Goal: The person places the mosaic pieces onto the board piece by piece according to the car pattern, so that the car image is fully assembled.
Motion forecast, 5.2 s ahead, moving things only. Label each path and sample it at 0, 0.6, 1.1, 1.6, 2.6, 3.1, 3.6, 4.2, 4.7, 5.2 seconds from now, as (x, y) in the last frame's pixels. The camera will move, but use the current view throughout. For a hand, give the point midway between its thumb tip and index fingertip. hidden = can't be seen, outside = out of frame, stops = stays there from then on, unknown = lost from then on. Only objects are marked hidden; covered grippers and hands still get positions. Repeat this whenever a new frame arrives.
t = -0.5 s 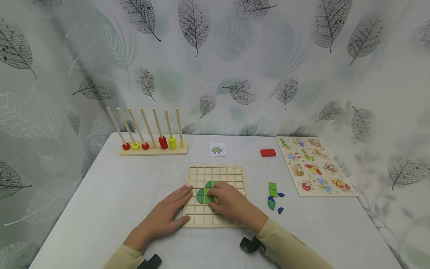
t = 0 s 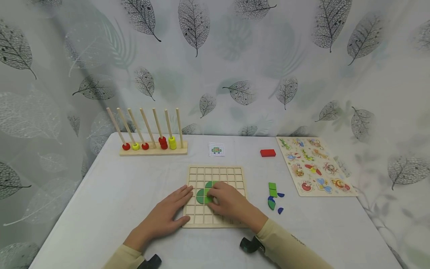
right hand: (209, 202) (209, 202) (212, 199) (221, 195) (231, 188) (239, 183) (248, 180) (263, 173) (273, 176) (275, 182)

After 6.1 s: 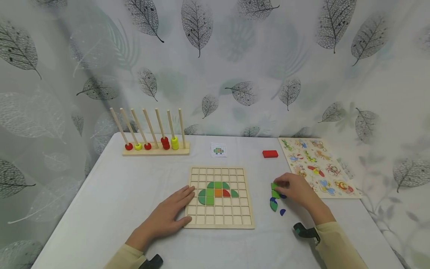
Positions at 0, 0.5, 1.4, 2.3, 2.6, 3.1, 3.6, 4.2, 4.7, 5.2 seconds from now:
light green square tile: (274, 186) (274, 186) (273, 183) (265, 181) (263, 180) (257, 181) (251, 182) (244, 185) (240, 186) (233, 189)
right hand: (276, 187) (276, 187) (275, 185) (267, 183) (265, 183) (259, 183) (253, 185) (246, 188) (242, 189) (235, 192)

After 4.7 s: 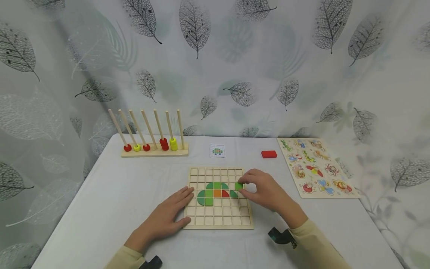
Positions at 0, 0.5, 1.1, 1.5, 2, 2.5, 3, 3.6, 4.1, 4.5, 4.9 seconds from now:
light green square tile: (239, 186) (232, 189) (226, 193) (223, 194) (219, 198) (218, 201) stops
right hand: (240, 189) (234, 192) (228, 196) (225, 197) (221, 201) (219, 203) (219, 203) (230, 196) (241, 190) (250, 187) (259, 185)

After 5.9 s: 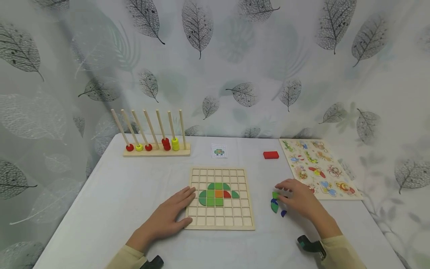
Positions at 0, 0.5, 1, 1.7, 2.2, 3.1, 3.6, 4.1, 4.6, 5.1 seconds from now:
light green square tile: (275, 195) (276, 195) (276, 195) (266, 188) (252, 189) (231, 198) (228, 201) stops
right hand: (278, 194) (278, 197) (278, 197) (268, 190) (254, 191) (233, 201) (230, 204) (230, 204) (235, 200) (253, 193)

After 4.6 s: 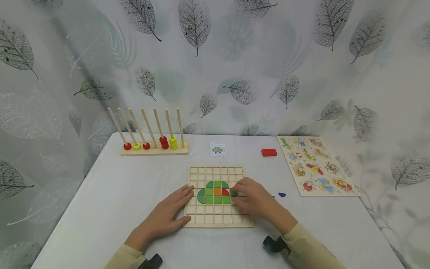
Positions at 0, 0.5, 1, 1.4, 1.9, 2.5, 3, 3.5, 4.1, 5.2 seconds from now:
dark green quarter-circle tile: (273, 204) (273, 204) (273, 204) (273, 204) (272, 203) (271, 203) (271, 202) (273, 202) (270, 201) (257, 198)
right hand: (233, 198) (251, 191) (268, 187) (273, 193) (275, 207) (274, 207) (273, 206) (273, 204) (269, 204) (256, 201)

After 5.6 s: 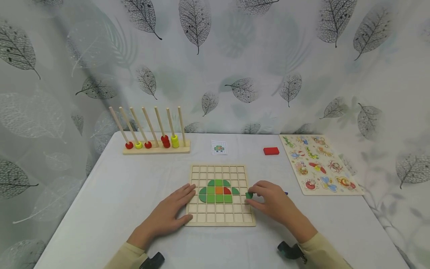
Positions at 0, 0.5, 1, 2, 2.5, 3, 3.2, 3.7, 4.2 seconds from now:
dark green quarter-circle tile: (249, 196) (241, 196) (238, 199) stops
right hand: (249, 200) (240, 200) (237, 203) (239, 201) (245, 196) (270, 183) (280, 181) (286, 189) (287, 195)

